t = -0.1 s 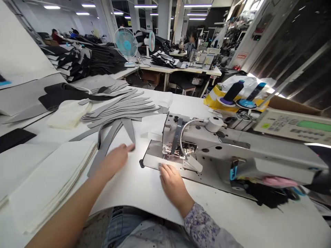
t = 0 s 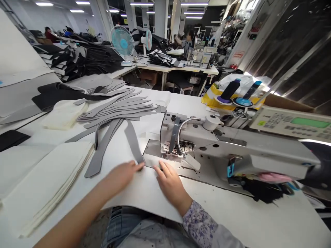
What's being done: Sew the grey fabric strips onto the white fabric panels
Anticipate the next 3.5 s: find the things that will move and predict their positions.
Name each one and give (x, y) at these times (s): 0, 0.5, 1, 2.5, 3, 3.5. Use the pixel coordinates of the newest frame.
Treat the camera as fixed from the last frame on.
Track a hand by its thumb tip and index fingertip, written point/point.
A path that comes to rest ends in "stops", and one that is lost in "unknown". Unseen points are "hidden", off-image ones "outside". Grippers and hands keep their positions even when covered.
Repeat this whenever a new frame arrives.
grey fabric strip: (133, 143) (160, 205) (156, 198) hidden hidden (157, 177)
white fabric panel: (49, 180) (49, 180) (49, 180) (49, 180) (56, 165) (63, 150)
left hand: (128, 171)/(142, 166) (158, 166)/(161, 159) (159, 160)/(163, 154) unknown
right hand: (160, 176)/(154, 168) (162, 195)/(154, 185) (162, 185)/(153, 178) unknown

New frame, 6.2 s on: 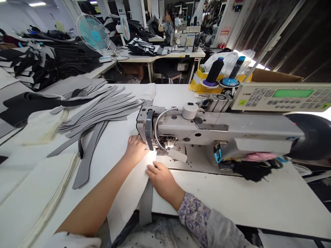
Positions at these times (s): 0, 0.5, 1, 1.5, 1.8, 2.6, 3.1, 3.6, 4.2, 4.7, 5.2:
grey fabric strip: (146, 200) (147, 198) (147, 200) (151, 198) (151, 194) (149, 181) (148, 182) (151, 165) (153, 158) (151, 161) (132, 132)
white fabric panel: (132, 187) (130, 168) (132, 161) (134, 156) (135, 152) (133, 149) (134, 143) (133, 140) (133, 136) (134, 124) (135, 118)
left hand: (146, 150)/(146, 146) (142, 183)/(143, 188) (141, 175)/(145, 177) (143, 170)/(149, 171) (147, 162)/(151, 163) (142, 168)/(147, 170) (148, 160)/(151, 161) (143, 160)/(151, 158) (148, 155)/(151, 158) unknown
right hand: (150, 175)/(147, 173) (151, 188)/(150, 187) (147, 208)/(145, 200) (152, 193)/(146, 184) (151, 183)/(147, 177) (147, 202)/(146, 191) (148, 189)/(145, 180) (152, 180)/(150, 180) (152, 171)/(149, 167) (155, 171)/(152, 168) (156, 171)/(150, 169)

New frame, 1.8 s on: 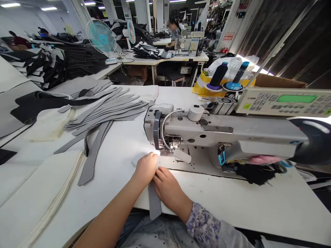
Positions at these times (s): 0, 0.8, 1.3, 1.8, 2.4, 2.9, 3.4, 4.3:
grey fabric strip: (154, 193) (152, 180) (151, 181) (154, 164) (156, 158) (155, 160) (136, 132) hidden
grey fabric strip: (94, 152) (94, 152) (94, 152) (94, 152) (94, 152) (94, 152) (94, 152) (151, 185)
white fabric panel: (141, 150) (140, 147) (141, 141) (139, 138) (140, 135) (141, 123) (141, 118) (143, 118)
left hand: (150, 161)/(154, 163) (146, 166)/(150, 169) (152, 160)/(154, 161) (147, 159)/(155, 158) (152, 155)/(154, 157) unknown
right hand: (155, 182)/(150, 176) (150, 201)/(149, 189) (151, 188)/(149, 178) (156, 179)/(153, 179) (155, 170)/(152, 166) (159, 170)/(155, 168) (159, 170)/(153, 168) (153, 188)/(147, 184)

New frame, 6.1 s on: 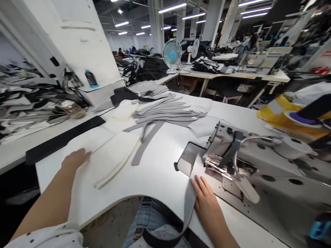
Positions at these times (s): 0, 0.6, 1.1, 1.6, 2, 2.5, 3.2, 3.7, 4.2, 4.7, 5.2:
grey fabric strip: (190, 196) (191, 188) (191, 187) (191, 188) (185, 214) (188, 213) (187, 209) (183, 207) (182, 205) (187, 208) (189, 208)
white fabric panel: (115, 157) (115, 157) (111, 152) (117, 152) (174, 170) (174, 192) (176, 191) (172, 187) (174, 183) (183, 164) (186, 158)
right hand: (201, 197)/(192, 181) (177, 232)/(171, 223) (178, 230)/(173, 223) (187, 229)/(177, 214) (194, 194)/(192, 190) (195, 194)/(191, 186) (195, 190)/(191, 182) (196, 185)/(192, 181) (197, 180)/(192, 174) (196, 194)/(195, 192) (191, 207)/(189, 195)

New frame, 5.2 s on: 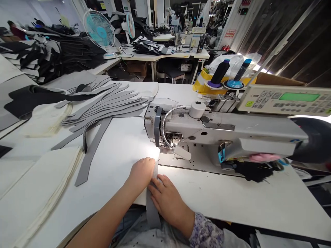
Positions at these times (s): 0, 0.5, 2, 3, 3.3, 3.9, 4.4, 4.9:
grey fabric strip: (152, 196) (151, 192) (151, 170) (153, 162) (155, 157) (154, 155) (145, 131) hidden
grey fabric strip: (92, 150) (92, 150) (92, 150) (92, 150) (92, 150) (92, 150) (92, 150) (115, 160)
white fabric panel: (137, 153) (138, 147) (137, 137) (137, 129) (137, 128) (138, 118) (139, 114) (140, 118)
left hand: (146, 167)/(150, 170) (145, 165)/(152, 162) (145, 161)/(151, 160) (149, 154)/(155, 153) (151, 153)/(155, 154) (153, 145)/(155, 145) (139, 133)/(140, 131) (114, 163)/(122, 153)
right hand: (150, 196)/(147, 186) (150, 194)/(147, 181) (152, 182)/(151, 175) (153, 174)/(150, 173) (154, 169)/(151, 166) (155, 168)/(150, 160) (156, 169)/(150, 163) (155, 171)/(149, 164)

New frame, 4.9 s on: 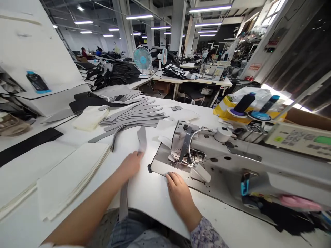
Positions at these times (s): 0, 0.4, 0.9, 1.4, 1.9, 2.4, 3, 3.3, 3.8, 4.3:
grey fabric strip: (136, 162) (163, 209) (163, 208) (165, 207) (162, 202) (161, 203) (162, 189) (162, 188) (161, 190) (156, 218)
white fabric panel: (72, 176) (72, 176) (72, 176) (72, 176) (72, 176) (72, 176) (72, 176) (67, 170) (78, 170) (143, 182)
left hand: (136, 164)/(143, 157) (164, 177)/(167, 176) (171, 165)/(173, 161) (172, 169)/(174, 164) (171, 163)/(174, 161) (113, 155)/(114, 152) (25, 180)/(23, 186) (62, 189)/(73, 179) (72, 180)/(69, 187) unknown
right hand: (171, 183)/(166, 174) (168, 203)/(162, 191) (171, 199)/(165, 188) (170, 204)/(165, 194) (168, 192)/(163, 184) (169, 193)/(164, 182) (150, 235)/(147, 227) (158, 231)/(147, 227) (154, 239)/(147, 232) (166, 196)/(165, 195)

